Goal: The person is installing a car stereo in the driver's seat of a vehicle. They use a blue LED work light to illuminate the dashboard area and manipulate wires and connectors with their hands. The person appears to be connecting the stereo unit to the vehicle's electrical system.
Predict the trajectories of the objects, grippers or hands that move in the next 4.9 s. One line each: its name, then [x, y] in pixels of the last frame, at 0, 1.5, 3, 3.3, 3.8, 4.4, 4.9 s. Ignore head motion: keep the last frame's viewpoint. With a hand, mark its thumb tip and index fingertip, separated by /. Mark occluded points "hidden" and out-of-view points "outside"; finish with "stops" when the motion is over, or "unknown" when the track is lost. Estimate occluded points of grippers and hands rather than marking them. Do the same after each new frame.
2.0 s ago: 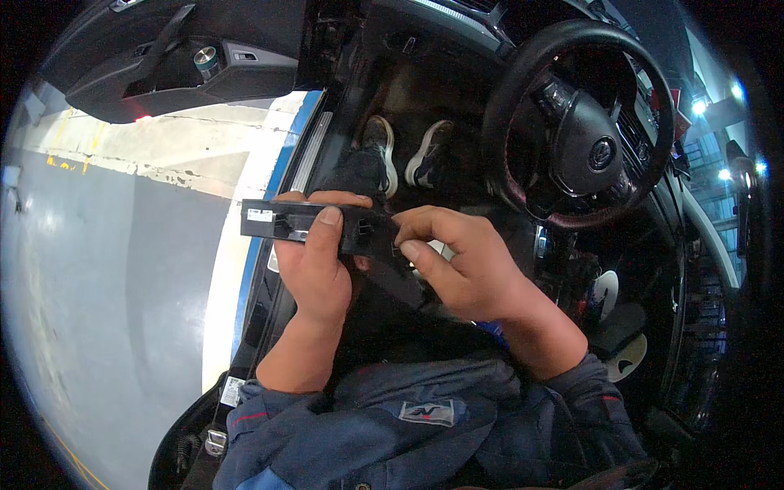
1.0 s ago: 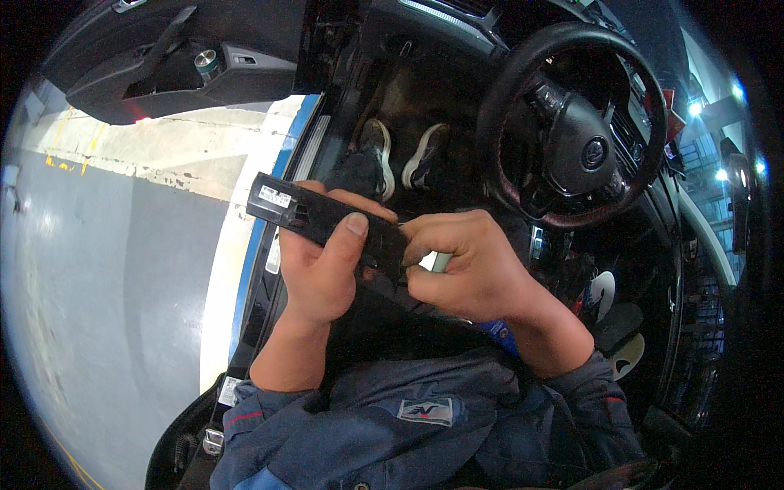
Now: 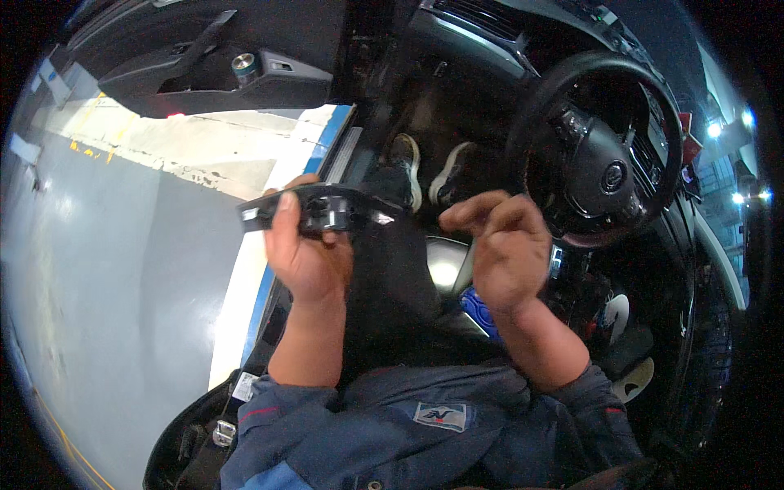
black curved plastic trim piece: [321, 209] [339, 226] [551, 236] [545, 188] [546, 173] hidden hidden
blue LED work light: [481, 314] [481, 314] [623, 294] [636, 275] stops
left hand: [284, 195]/[297, 189] [321, 206]/[307, 197] [552, 252]/[544, 242] [556, 196]/[546, 179] [553, 201]/[546, 186] [542, 203]/[536, 193] [531, 208]/[525, 198]
right hand: [493, 237]/[491, 233] [406, 245]/[407, 238] [600, 341]/[608, 321] [593, 331]/[613, 319] [591, 330]/[605, 314] stops

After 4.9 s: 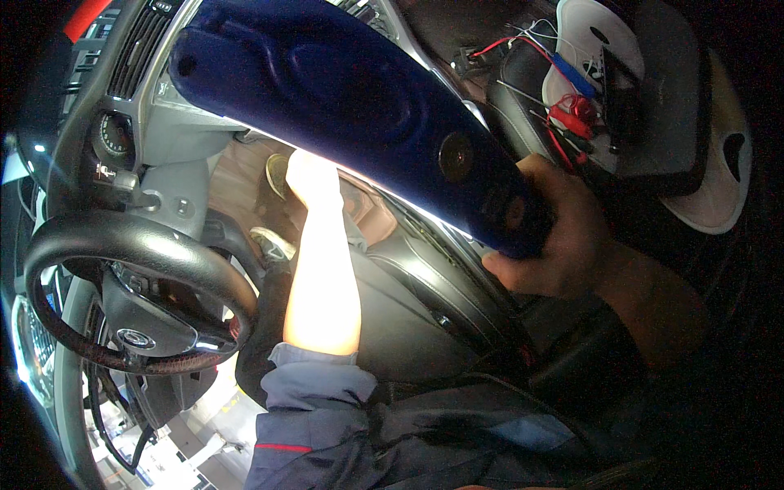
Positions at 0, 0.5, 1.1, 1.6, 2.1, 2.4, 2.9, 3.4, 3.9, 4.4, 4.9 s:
blue LED work light: [368, 113] [340, 148] [419, 48] [458, 48] [460, 48] [461, 53] [462, 53] [461, 49] [457, 48] [456, 46] [450, 41]
left hand: [328, 143]/[318, 142] [317, 140]/[310, 145] [307, 135]/[304, 152] [307, 138]/[299, 150] [312, 134]/[297, 150] [308, 135]/[293, 148] [265, 130]/[257, 132] [252, 143]/[248, 145] [268, 133]/[262, 136] [266, 131]/[258, 132] [270, 139]/[261, 137]
right hand: [497, 260]/[500, 195] [476, 258]/[474, 202] [484, 234]/[481, 128] [483, 205]/[493, 142] [479, 204]/[486, 142] [483, 204]/[473, 129] [481, 199]/[472, 128] [477, 196]/[469, 129] [476, 196]/[469, 131] [472, 193]/[470, 138] [470, 191]/[474, 146]

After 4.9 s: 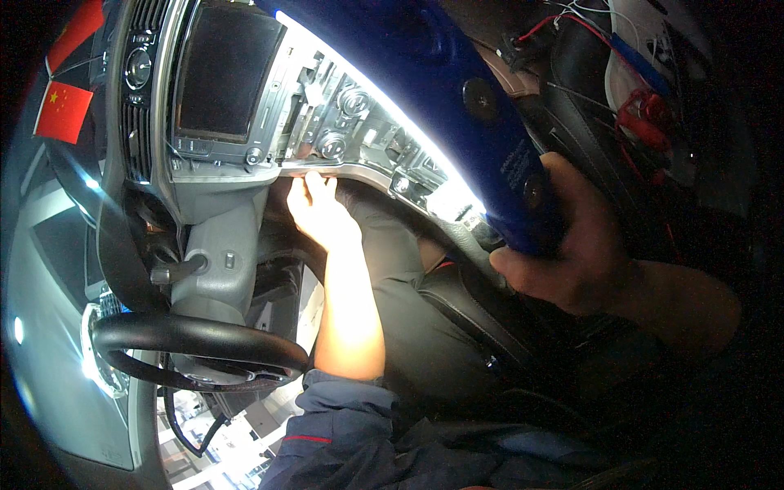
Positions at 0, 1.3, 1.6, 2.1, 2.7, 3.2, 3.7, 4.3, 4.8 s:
blue LED work light: [435, 88] [304, 179] [303, 162] [394, 103] [384, 117] [383, 119] [372, 120] [356, 136] [398, 149]
left hand: [308, 175]/[301, 170] [357, 176]/[348, 182] [352, 173]/[344, 181] [358, 163]/[347, 172] [364, 165]/[351, 168] [360, 162]/[349, 166] [388, 162]/[369, 150] [389, 153]/[368, 146] [363, 156]/[339, 160]
right hand: [508, 257]/[514, 199] [497, 274]/[498, 195] [497, 272]/[497, 191] [502, 263]/[503, 189] [499, 265]/[505, 199] [497, 260]/[501, 196] [495, 265]/[496, 199] [470, 278]/[475, 205] [485, 282]/[491, 217]

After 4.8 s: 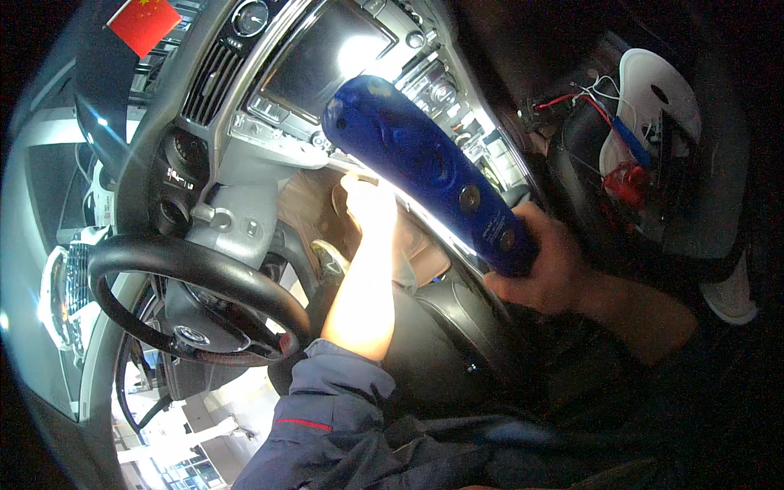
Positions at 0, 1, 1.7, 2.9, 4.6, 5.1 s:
black curved plastic trim piece: [374, 179] [390, 179] [404, 176] hidden [402, 193] [405, 189]
blue LED work light: [429, 171] [429, 164] [492, 128] [480, 202] stops
left hand: [387, 171]/[363, 170] [402, 179]/[386, 178] [415, 170]/[416, 194] [429, 186]/[427, 191] [408, 180]/[423, 197] [412, 180]/[426, 194]
right hand: [491, 281]/[501, 233] [493, 271]/[498, 219] [542, 157]/[540, 117] [346, 249]/[363, 238] [415, 188]/[436, 179] [423, 195]/[435, 181]

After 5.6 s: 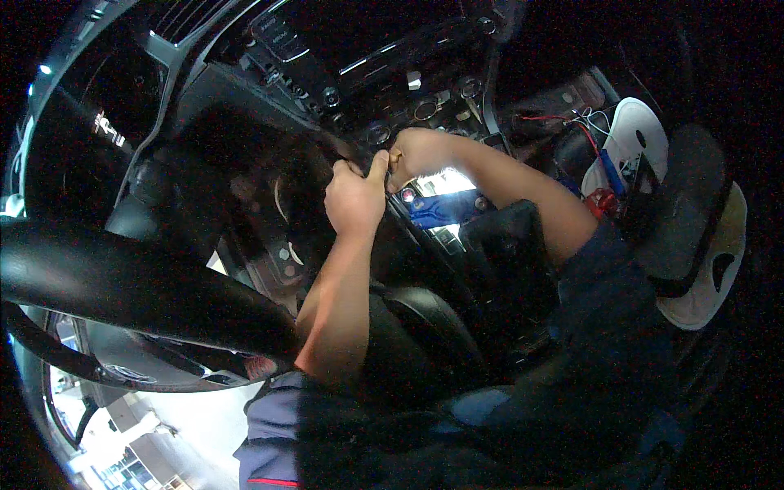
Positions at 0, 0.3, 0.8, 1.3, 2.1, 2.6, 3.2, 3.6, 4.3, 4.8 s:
black curved plastic trim piece: [369, 170] [364, 165] [364, 166] [368, 181] [413, 467] outside [489, 406] [654, 222] [435, 432] [383, 345]
blue LED work light: [466, 207] [466, 207] [466, 207] [466, 207] [466, 207] [466, 207] [466, 207] [466, 207] [466, 207] [487, 186]
left hand: [385, 156]/[361, 182] [380, 159]/[355, 181] [379, 158]/[363, 185] [391, 183]/[374, 198] outside/[447, 467] outside/[426, 481] [436, 465]/[443, 436] outside [439, 442]/[448, 413] [392, 359]/[401, 337]
right hand: [390, 192]/[409, 177] [383, 194]/[406, 176] [386, 206]/[406, 180] [397, 218]/[402, 176] [418, 462]/[395, 398] outside/[386, 454] [547, 321]/[529, 292] [691, 210]/[686, 194] [443, 415]/[425, 382] [567, 205]/[568, 177]

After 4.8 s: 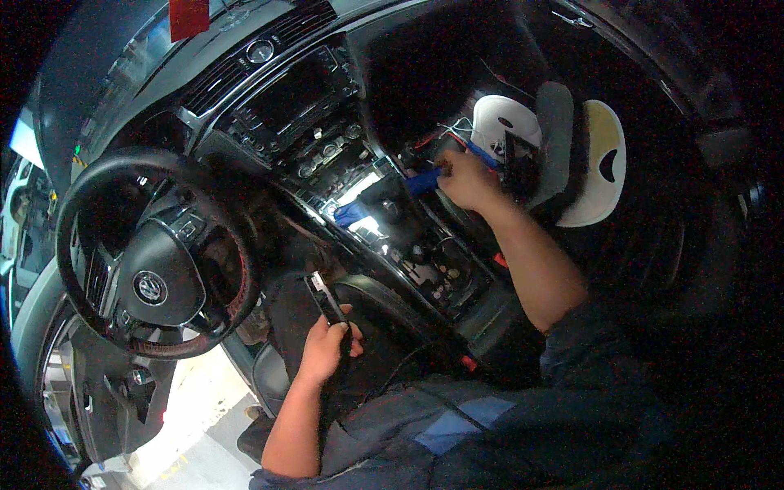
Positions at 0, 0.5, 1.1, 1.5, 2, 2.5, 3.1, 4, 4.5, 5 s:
black curved plastic trim piece: [334, 314] [337, 310] [341, 290] [345, 283] [349, 283] [356, 282] [357, 279] [477, 234] [474, 235] outside
blue LED work light: [392, 196] [376, 175] [382, 150] [398, 129] [411, 96] [408, 107] [398, 140] [469, 88] [513, 43] [549, 50]
left hand: [343, 321]/[348, 309] [350, 321]/[350, 305] [348, 295]/[351, 280] [341, 285]/[349, 269] [359, 293]/[356, 276] [365, 292]/[363, 276] [366, 291]/[367, 275] [497, 247]/[474, 255] [478, 230]/[468, 217] outside
right hand: [440, 181]/[438, 164] [420, 179]/[417, 155] [421, 180]/[411, 152] [432, 164]/[431, 139] [436, 155]/[438, 125] [435, 163]/[435, 126] [433, 182]/[421, 154] [527, 130]/[523, 104] [503, 91]/[518, 73] [522, 81]/[533, 72]

